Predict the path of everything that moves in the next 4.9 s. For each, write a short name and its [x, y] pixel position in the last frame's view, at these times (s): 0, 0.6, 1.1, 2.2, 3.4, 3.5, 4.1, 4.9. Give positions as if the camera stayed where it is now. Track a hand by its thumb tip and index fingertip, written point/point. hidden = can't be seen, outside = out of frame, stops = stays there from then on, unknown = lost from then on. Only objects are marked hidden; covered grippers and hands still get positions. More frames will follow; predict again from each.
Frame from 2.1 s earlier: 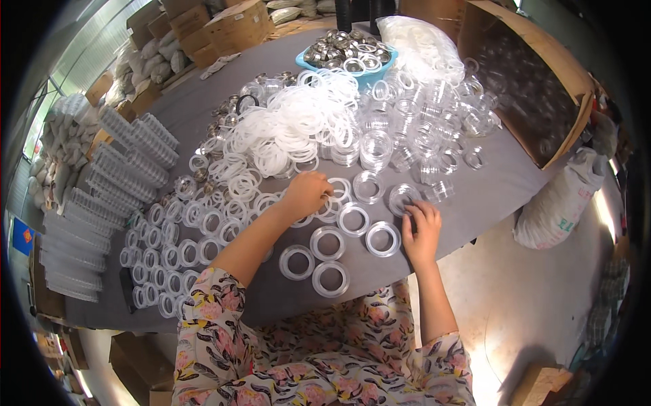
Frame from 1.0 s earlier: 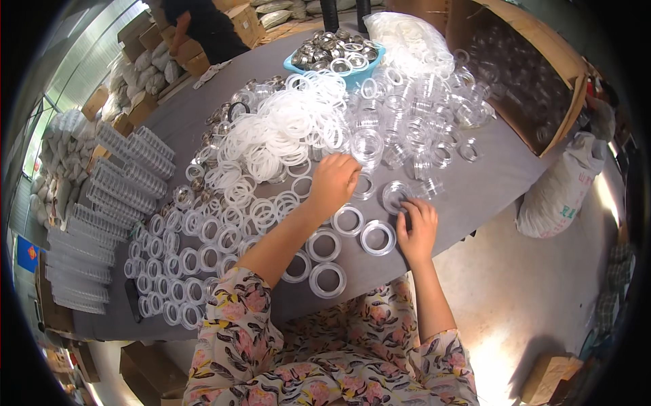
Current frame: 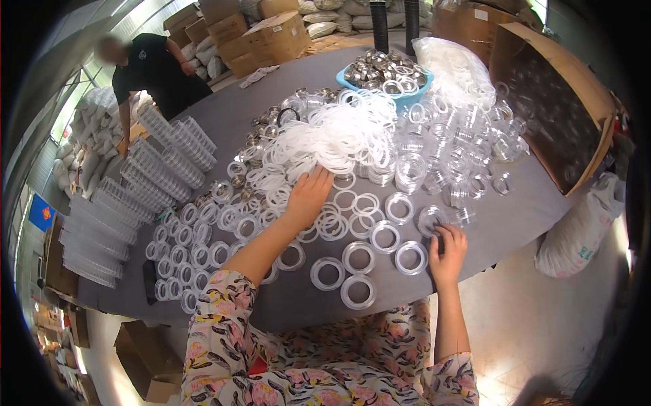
clear plastic ring lid: hidden [310, 191] [282, 195] [299, 293] [298, 288] [298, 287] [301, 283] [301, 283]
clear plastic ring lid: hidden hidden [328, 180] [337, 187] [383, 288] [379, 285] [375, 272] [372, 269]
left hand: [324, 191]/[331, 174] [302, 195]/[304, 175] [287, 199]/[283, 184] [310, 295]/[303, 276] [323, 310]/[309, 283] [327, 307]/[314, 281] [317, 230]/[318, 219] [305, 285]/[308, 279]
right hand: [435, 240]/[439, 229] [396, 223]/[393, 206] [338, 206]/[325, 188] [337, 197]/[337, 194] [379, 313]/[382, 289] [372, 312]/[377, 286] [375, 287]/[383, 265] [374, 286]/[377, 267]

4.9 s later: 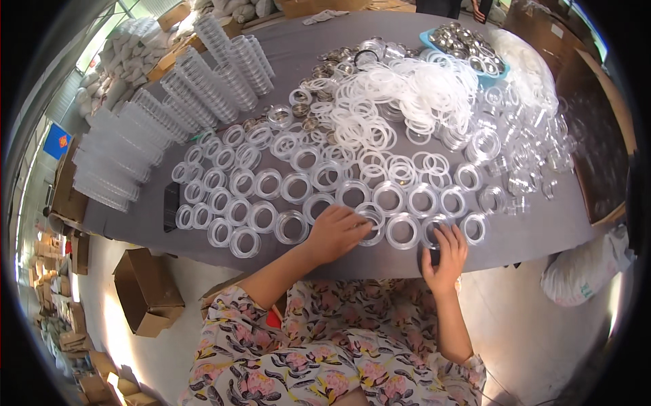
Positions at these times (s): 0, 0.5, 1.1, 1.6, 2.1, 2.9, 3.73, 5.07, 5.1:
clear plastic ring lid: [492, 200] [492, 200] [492, 200] [492, 200] [492, 200] [492, 200] [461, 246] [437, 234] [435, 234]
clear plastic ring lid: [435, 231] [437, 231] [436, 232] [437, 231] [437, 231] [437, 231] [437, 231] [404, 231] [403, 229]
white gasket ring: [369, 217] [366, 231] [351, 229] stops
left hand: [361, 234]/[368, 228] [361, 235]/[367, 230] [411, 188]/[411, 185] [419, 245]/[423, 239] [402, 160]/[403, 155] [394, 148]/[392, 145] [445, 255]/[451, 251] [383, 246]/[401, 226] [382, 245]/[400, 224]
right hand: [427, 250]/[437, 230] [426, 249]/[436, 230] [420, 248]/[449, 225] [420, 246]/[453, 222] [428, 253]/[447, 235] [490, 219]/[489, 210] [452, 268]/[475, 252] [418, 250]/[437, 212] [416, 249]/[435, 211]

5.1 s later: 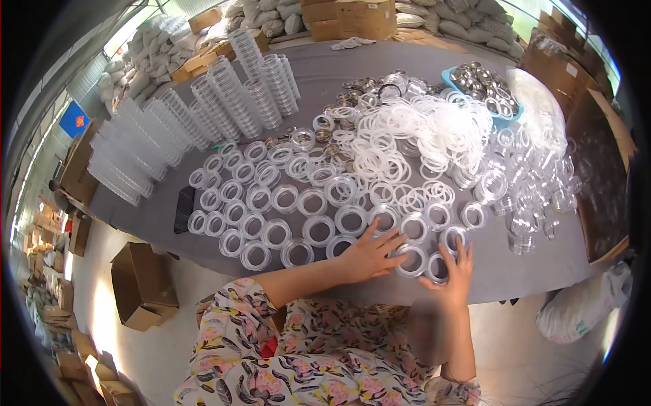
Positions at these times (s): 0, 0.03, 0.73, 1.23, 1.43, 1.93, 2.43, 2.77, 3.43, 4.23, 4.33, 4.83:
clear plastic ring lid: [409, 261] [408, 259] [400, 275] stops
clear plastic ring lid: hidden hidden hidden [476, 191] [473, 181] [444, 172] [510, 261] [504, 262] [505, 257] [496, 261] stops
clear plastic ring lid: hidden hidden hidden [481, 193] [479, 191] [492, 186] [493, 262] [496, 264] stops
white gasket ring: hidden hidden hidden hidden hidden hidden hidden hidden hidden [495, 217] [496, 223] [498, 257]
left hand: [387, 274]/[407, 256] [386, 273]/[406, 255] [462, 191]/[472, 177] [448, 202]/[449, 193] [450, 179]/[446, 181] [415, 153]/[419, 156] [468, 263]/[472, 260] [464, 272]/[473, 269] [475, 247]/[482, 242] [472, 205]/[469, 199] [473, 211]/[469, 207] [472, 252]/[468, 241]
right hand: [420, 280]/[442, 246] [418, 279]/[440, 245] [486, 219]/[498, 197] [466, 209]/[473, 207] [470, 195]/[480, 194] [503, 182]/[494, 185] [487, 279]/[491, 270] [485, 282]/[493, 271] [463, 277]/[474, 270] [458, 271]/[467, 269] stops

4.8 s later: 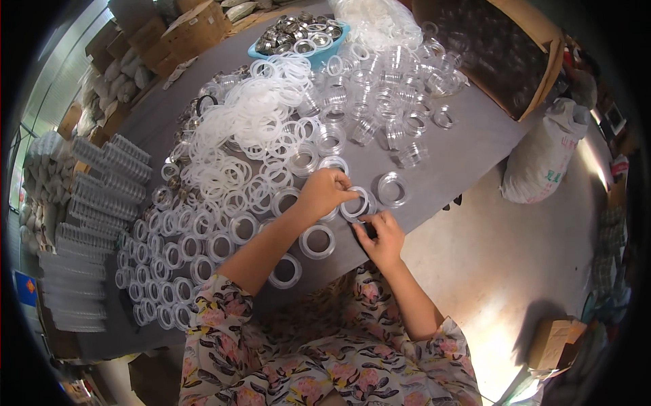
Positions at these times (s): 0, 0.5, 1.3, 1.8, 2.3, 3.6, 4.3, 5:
clear plastic ring lid: [391, 189] [391, 189] [391, 189] [390, 187] [374, 224] [362, 225] [356, 227] [356, 228]
clear plastic ring lid: hidden hidden hidden [371, 166] [371, 166] [371, 166] [371, 166] [387, 153]
left hand: [356, 197]/[347, 189] [354, 220]/[360, 212] [352, 199]/[354, 194] [315, 174]/[318, 163] [266, 188]/[268, 176] [354, 216]/[349, 211] [286, 176]/[284, 172] [271, 172]/[269, 166]
right hand: [356, 226]/[363, 221] [358, 221]/[372, 207] [371, 220]/[380, 208] [391, 209]/[387, 191] [376, 246]/[372, 232] [347, 240]/[379, 203] [344, 244]/[361, 211] [393, 161]/[394, 158]

